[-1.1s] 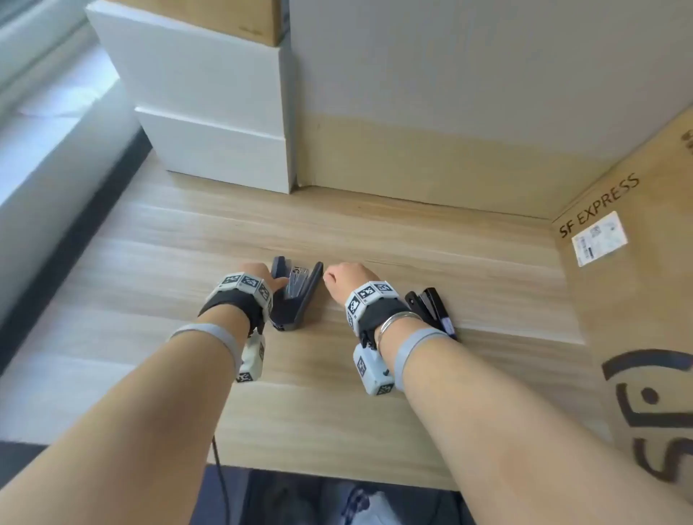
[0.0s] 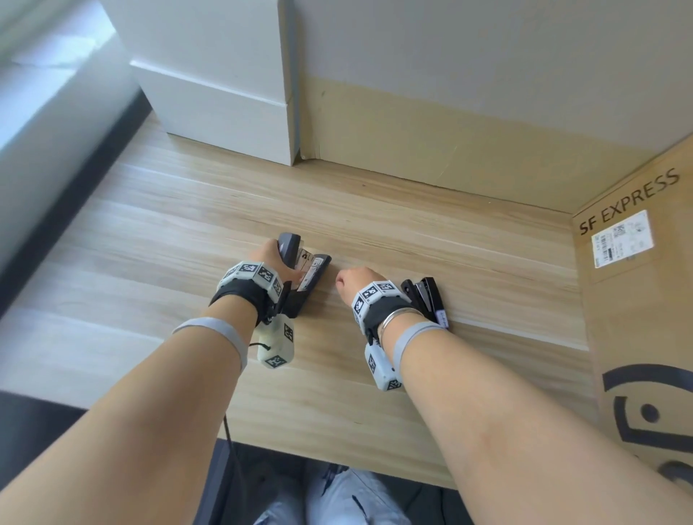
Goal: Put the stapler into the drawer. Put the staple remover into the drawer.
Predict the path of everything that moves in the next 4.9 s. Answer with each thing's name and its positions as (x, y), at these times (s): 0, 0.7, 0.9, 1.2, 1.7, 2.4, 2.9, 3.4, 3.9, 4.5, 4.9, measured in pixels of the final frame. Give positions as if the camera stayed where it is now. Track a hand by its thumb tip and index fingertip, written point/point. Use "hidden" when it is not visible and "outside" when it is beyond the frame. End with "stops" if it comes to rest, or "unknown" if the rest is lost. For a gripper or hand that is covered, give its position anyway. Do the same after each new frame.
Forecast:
large gray and black stapler: (301, 274) (130, 347) (47, 405) (2, 480) (89, 468) (113, 451) (69, 492) stops
small black staple remover: (427, 302) (427, 302) (427, 302) (427, 302) (427, 302) (427, 302) (427, 302) (427, 302) (413, 293) (333, 312) (158, 404)
left hand: (304, 273)/(281, 256) (135, 348)/(116, 326) (50, 413)/(28, 391) (16, 488)/outside (94, 478)/(76, 470) (121, 471)/(99, 454) (100, 462)/(95, 448) (187, 369)/(185, 354) (259, 308)/(259, 306) (223, 320)/(228, 321) (120, 384)/(131, 380)
right hand: (343, 279)/(340, 287) (256, 323)/(253, 308) (230, 341)/(228, 315) (205, 343)/(211, 310) (204, 342)/(210, 307) (202, 343)/(211, 308) (202, 348)/(207, 313) (302, 325)/(299, 305) (415, 306)/(427, 288) (325, 323)/(358, 290) (177, 392)/(211, 339)

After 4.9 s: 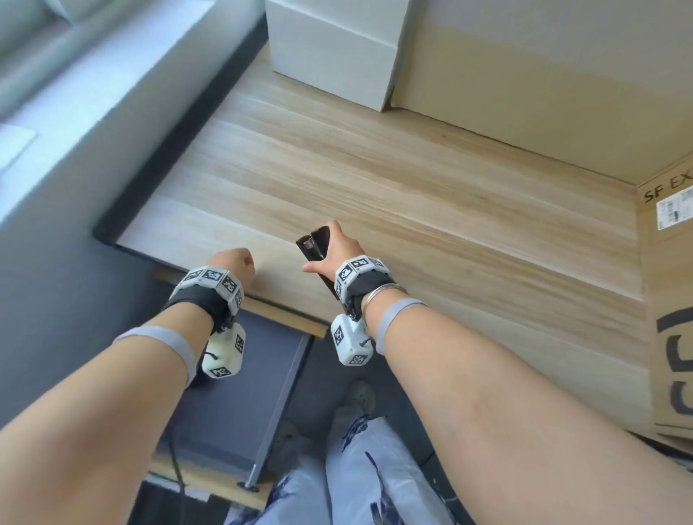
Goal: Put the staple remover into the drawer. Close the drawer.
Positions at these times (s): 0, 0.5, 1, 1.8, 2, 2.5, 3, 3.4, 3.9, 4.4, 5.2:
small black staple remover: (317, 249) (211, 334) (226, 355) (205, 372) (205, 372) (205, 372) (205, 372) (205, 372) hidden hidden hidden
gray drawer with wooden front: (236, 401) (236, 401) (236, 401) (236, 401) (236, 401) (236, 401) (236, 401) (236, 401) (244, 342) (247, 320) (243, 311)
left hand: (245, 263)/(248, 265) (176, 334)/(185, 335) (188, 357)/(192, 362) (181, 373)/(190, 373) (172, 382)/(181, 382) (137, 453)/(135, 455) (145, 492)/(145, 492) (177, 441)/(169, 446) (216, 350)/(201, 372) (245, 303)/(230, 324) (245, 302)/(227, 316)
right hand: (300, 268)/(324, 234) (227, 332)/(245, 317) (242, 354)/(271, 344) (251, 355)/(270, 347) (248, 335)/(253, 330) (272, 264)/(267, 262) (294, 263)/(285, 238) stops

